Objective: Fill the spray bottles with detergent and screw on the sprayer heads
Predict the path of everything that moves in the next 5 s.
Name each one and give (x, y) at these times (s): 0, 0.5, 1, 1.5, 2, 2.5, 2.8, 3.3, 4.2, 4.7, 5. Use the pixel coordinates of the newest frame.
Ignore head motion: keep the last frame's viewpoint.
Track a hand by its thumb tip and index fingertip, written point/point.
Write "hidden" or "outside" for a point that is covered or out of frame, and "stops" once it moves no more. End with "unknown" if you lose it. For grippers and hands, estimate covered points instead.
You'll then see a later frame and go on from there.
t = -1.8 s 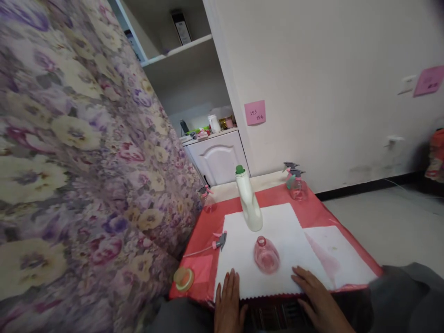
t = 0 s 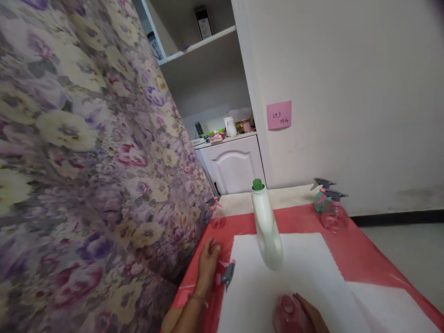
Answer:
clear pink spray bottle: hidden hidden (291, 320) (291, 319) (289, 315) (289, 315) (291, 316) (293, 317) (294, 315) (296, 314) (302, 321)
grey and pink sprayer head: (228, 274) (228, 274) (228, 272) (228, 254) (242, 253) (264, 264) (279, 280) (280, 282) (280, 273) stops

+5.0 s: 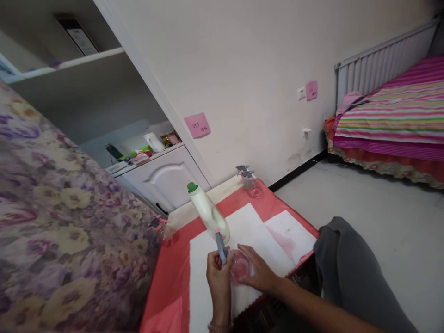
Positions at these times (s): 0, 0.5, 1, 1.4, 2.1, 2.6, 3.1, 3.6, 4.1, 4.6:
clear pink spray bottle: (240, 267) (238, 273) (235, 275) (236, 277) (235, 279) stops
left hand: (232, 252)/(225, 253) (231, 258)/(224, 253) (218, 259)/(220, 253) (223, 251)/(225, 252) stops
right hand: (238, 282)/(236, 247) (229, 263)/(223, 252) (228, 259)/(221, 255) (230, 260)/(223, 255) (229, 260)/(227, 257) (228, 263)/(227, 255) (226, 261)/(229, 252) (228, 262)/(226, 253) (227, 260)/(228, 254) (224, 265)/(225, 253)

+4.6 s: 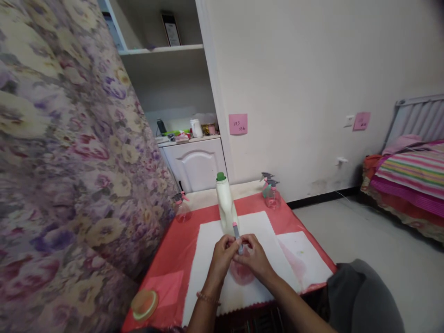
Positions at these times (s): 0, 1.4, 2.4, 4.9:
grey and pink sprayer head: (237, 237) (239, 240) (237, 244) (238, 246)
left hand: (241, 240)/(238, 246) (229, 251)/(234, 247) (229, 264)/(230, 270) (220, 270)/(221, 257)
right hand: (236, 253)/(238, 243) (245, 278)/(251, 253) (251, 275)/(251, 256) (241, 270)/(246, 247)

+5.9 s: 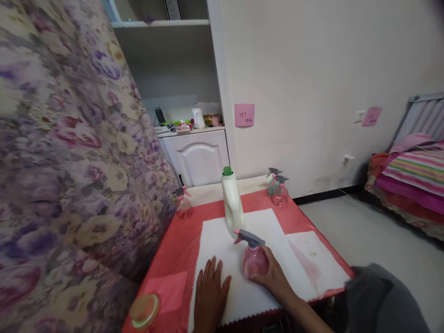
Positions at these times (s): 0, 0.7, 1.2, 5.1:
clear pink spray bottle: (255, 264) (255, 264) (255, 264) (249, 245)
grey and pink sprayer head: (250, 239) (252, 238) (252, 238) (244, 225)
left hand: (226, 277)/(221, 262) (223, 280)/(220, 264) (232, 292)/(227, 272) (223, 273)/(220, 257)
right hand: (253, 275)/(255, 244) (271, 291)/(269, 265) (277, 299)/(271, 279) (248, 257)/(249, 229)

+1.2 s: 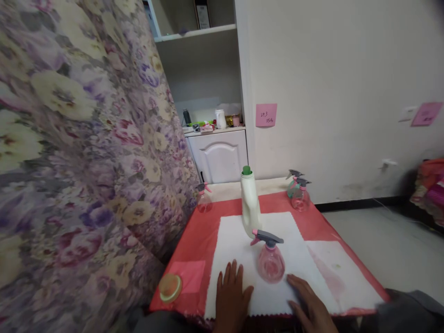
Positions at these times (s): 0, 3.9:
clear pink spray bottle: (271, 264) (265, 243)
grey and pink sprayer head: (268, 238) (261, 223)
left hand: (246, 285)/(243, 265) (238, 266)/(236, 251)
right hand: (293, 301)/(287, 280) (264, 255)/(266, 228)

